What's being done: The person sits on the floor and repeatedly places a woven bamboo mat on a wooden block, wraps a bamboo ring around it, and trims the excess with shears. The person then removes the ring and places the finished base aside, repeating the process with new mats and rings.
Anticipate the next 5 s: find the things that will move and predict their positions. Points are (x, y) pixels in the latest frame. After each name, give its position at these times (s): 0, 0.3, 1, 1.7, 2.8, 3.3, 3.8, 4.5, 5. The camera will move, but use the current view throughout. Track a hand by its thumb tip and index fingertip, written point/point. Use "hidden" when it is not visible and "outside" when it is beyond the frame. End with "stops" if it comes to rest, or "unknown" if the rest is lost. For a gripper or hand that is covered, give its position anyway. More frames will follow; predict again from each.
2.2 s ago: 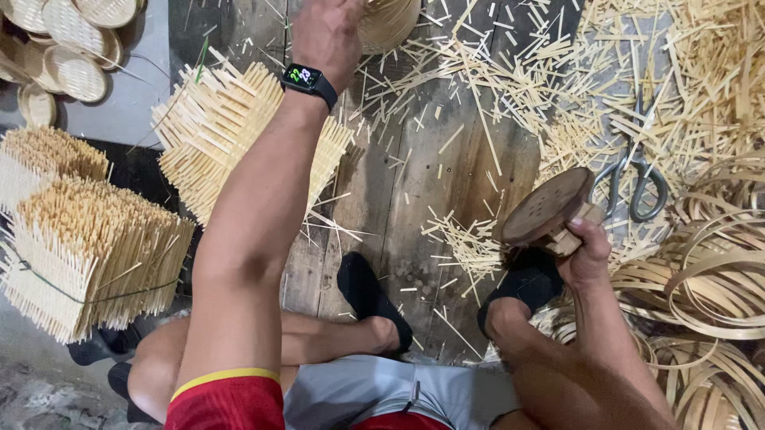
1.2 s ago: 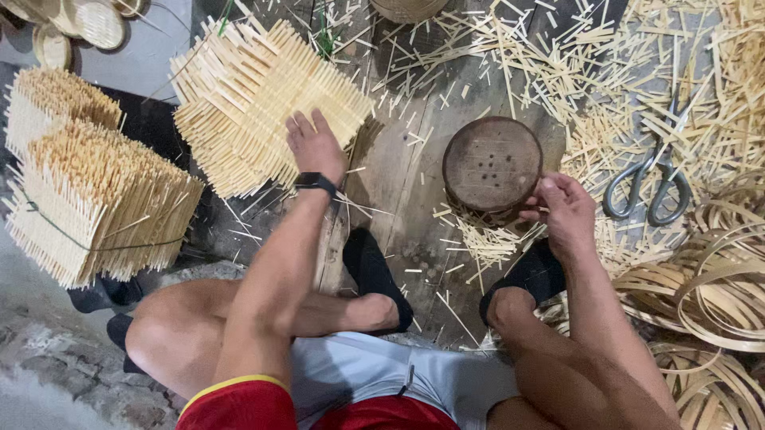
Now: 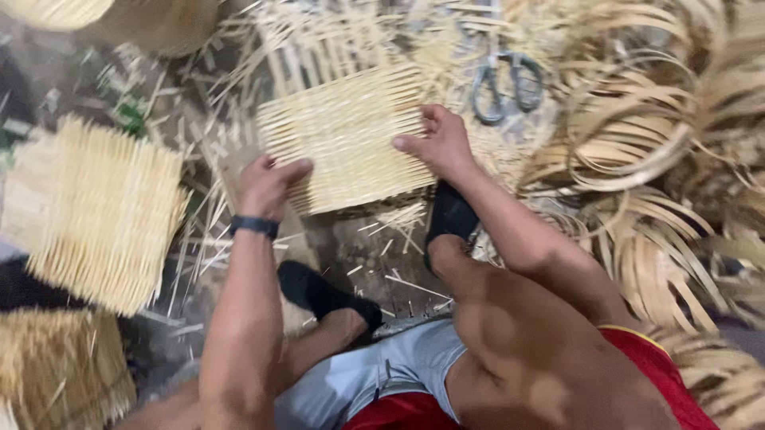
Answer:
woven bamboo mat: (347, 137) (356, 139) (356, 139) (356, 139) (356, 139) (356, 139) (356, 139) (350, 136) (361, 104)
bamboo ring: (624, 117) (631, 114) (606, 187) (374, 266) (347, 148) (346, 144) (353, 145) (350, 146) (357, 122)
left hand: (308, 161)/(297, 152) (262, 157)/(222, 144) (317, 119)/(305, 97) (265, 155)/(323, 153) (306, 145)/(300, 141) (312, 149)/(298, 143) (318, 150)/(305, 146) (320, 106)/(312, 96) (337, 72)/(338, 72)
right hand: (399, 138)/(414, 112) (600, 128)/(633, 120) (618, 134)/(605, 131) (354, 192)/(361, 146) (399, 124)/(402, 116) (397, 119)/(401, 109) (401, 114)/(403, 110) (366, 174)/(358, 112) (350, 183)/(346, 137)

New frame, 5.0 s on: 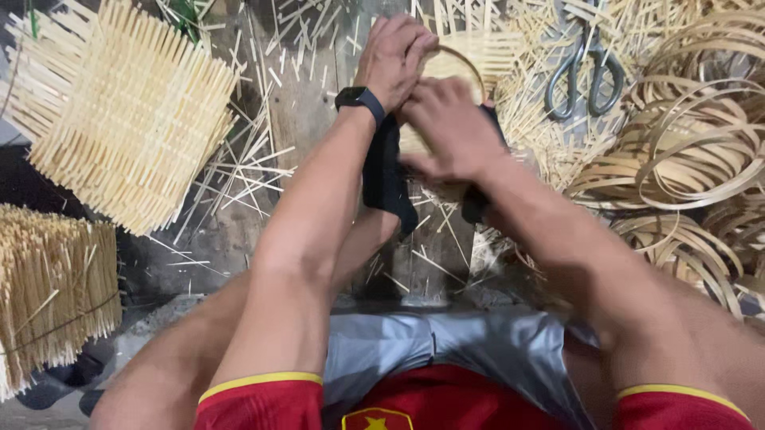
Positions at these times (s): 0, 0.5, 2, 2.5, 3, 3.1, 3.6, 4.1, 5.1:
metal shears: (587, 54) (587, 54) (549, 120) (527, 100) (512, 95) (511, 84) (525, 84) (536, 81) (538, 75)
woven bamboo mat: (448, 78) (430, 117) (436, 58) (477, 129) (476, 122) (475, 118) (472, 102) (436, 58) hidden
bamboo ring: (442, 96) (430, 110) (440, 100) (440, 108) (438, 104) stops
left hand: (429, 35)/(427, 35) (429, 42)/(422, 53) (438, 159)/(430, 67) (432, 144)/(437, 76) (463, 135)/(441, 68) (458, 138)/(449, 74) (451, 142)/(442, 74) (463, 133)/(436, 72) (462, 139)/(435, 64)
right hand: (407, 159)/(415, 109) (446, 43)/(453, 72) (529, 138)/(554, 132) (531, 115)/(553, 100) (513, 119)/(543, 98) (513, 113)/(540, 92) (528, 107)/(549, 103) (526, 109)/(554, 99) (516, 111)/(547, 83)

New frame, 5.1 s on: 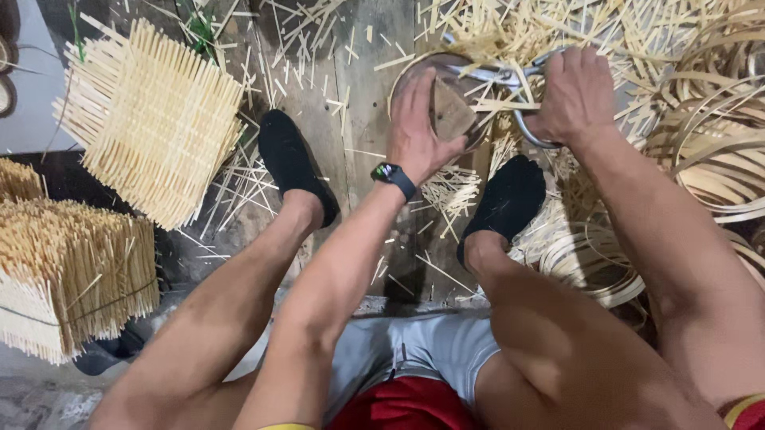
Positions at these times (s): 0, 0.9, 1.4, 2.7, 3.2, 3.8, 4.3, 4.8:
round wooden block with handle: (440, 103) (439, 109) (441, 122) (445, 115) (470, 112) (570, 98) (543, 113) (521, 110)
metal shears: (512, 81) (517, 90) (588, 57) stops
woven bamboo mat: hidden hidden hidden hidden (451, 95) (416, 92) outside outside
bamboo ring: (440, 103) (437, 109) (441, 121) (446, 115) (453, 100) (413, 95) outside outside
left hand: (462, 141)/(428, 67) (446, 151)/(473, 87) (435, 72)/(431, 70) (418, 150)/(422, 147) (438, 134)/(427, 110) (408, 103)/(378, 73) (295, 10)/outside outside
right hand: (529, 107)/(562, 76) (542, 110)/(559, 89) (504, 119)/(515, 100) (487, 137)/(490, 140) (455, 152)/(500, 86) (615, 108)/(572, 81) (589, 124)/(559, 97) (564, 126)/(541, 110)

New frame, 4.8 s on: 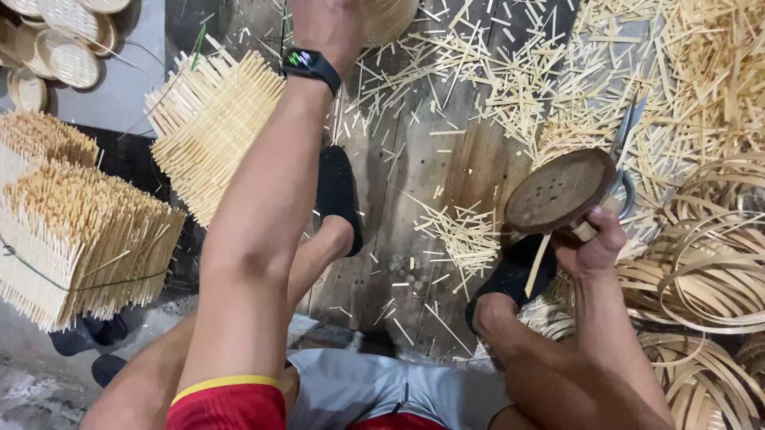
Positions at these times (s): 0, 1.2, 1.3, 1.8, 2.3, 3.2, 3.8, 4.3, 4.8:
round wooden block with handle: (561, 193) (460, 162) (473, 173) stops
woven bamboo mat: (225, 134) (225, 134) (225, 134) (242, 133) (287, 135) (290, 140) (267, 142) (283, 174) (270, 129)
left hand: (349, 6)/(353, 2) (422, 143)/(404, 105) (343, 135)/(326, 100) (265, 177)/(222, 125) (304, 176)/(304, 170) (262, 169)/(241, 169) (190, 163)/(192, 163) (298, 219)/(292, 166) (281, 150)/(281, 145)
right hand: (590, 216)/(572, 198) (499, 186)/(499, 183) (513, 195)/(512, 192) (524, 196)/(521, 194) (521, 205)/(515, 206) (533, 206)/(524, 209) (533, 205)/(525, 208) (536, 204)/(528, 207) (543, 201)/(534, 205)

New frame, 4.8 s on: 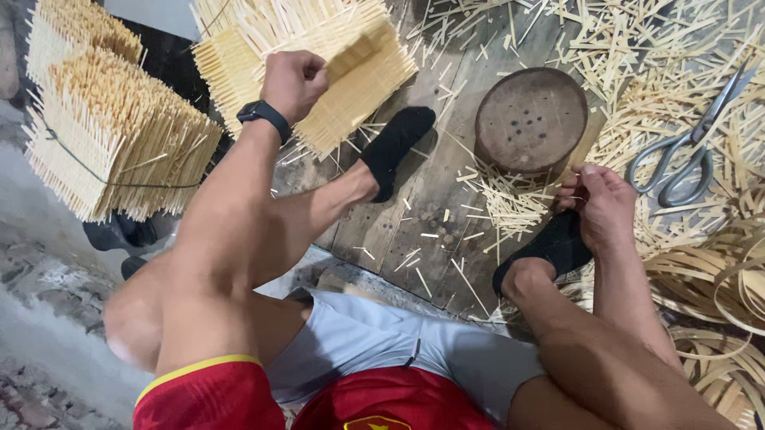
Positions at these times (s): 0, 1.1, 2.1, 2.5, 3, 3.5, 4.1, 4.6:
woven bamboo mat: (323, 36) (527, 128) (544, 122) (533, 135) stops
bamboo ring: hidden hidden hidden outside (739, 216) (630, 165) (529, 221) (532, 247)
left hand: (324, 71)/(324, 67) (496, 191)/(514, 184) (468, 114)/(457, 94) (454, 63)/(434, 24) (669, 116)/(698, 137) (575, 68)/(549, 105) (567, 79)/(548, 131) (549, 101)/(532, 176)
right hand: (590, 166)/(578, 170) (571, 146)/(577, 138) (617, 168)/(644, 163) outside outside outside/(762, 179) (551, 202)/(552, 192) (541, 169)/(563, 153)

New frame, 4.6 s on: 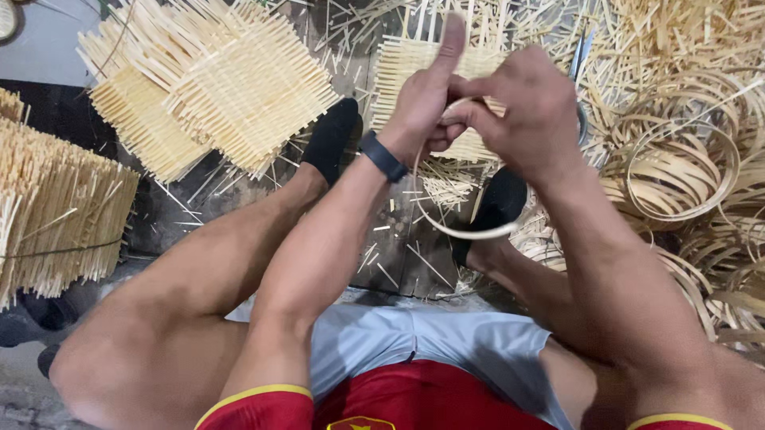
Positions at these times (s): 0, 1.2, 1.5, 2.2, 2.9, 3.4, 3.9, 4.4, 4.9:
metal shears: (577, 78) (577, 78) (577, 78) (577, 78) (577, 78) (577, 78) (577, 78) (567, 102) (545, 121)
woven bamboo mat: (430, 96) (430, 96) (430, 96) (430, 96) (465, 83) (443, 93) (447, 93) (500, 108) (493, 90)
bamboo ring: (469, 173) (435, 102) (437, 103) (442, 104) (451, 89) (442, 93) (442, 97) (459, 104) (454, 97)
left hand: (448, 38)/(452, 115) (388, 96)/(381, 93) (392, 95)/(385, 86) (395, 104)/(387, 97) (451, 49)/(448, 46) (444, 42)/(443, 46) (450, 66)/(436, 54) (432, 156)/(444, 148) (472, 129)/(466, 73)
right hand: (457, 101)/(470, 80) (483, 98)/(488, 92) (485, 100)/(491, 96) (491, 94)/(496, 93) (416, 143)/(426, 90) (456, 49)/(464, 39) (536, 16)/(513, 33) (540, 133)/(564, 126) (535, 141)/(540, 141)

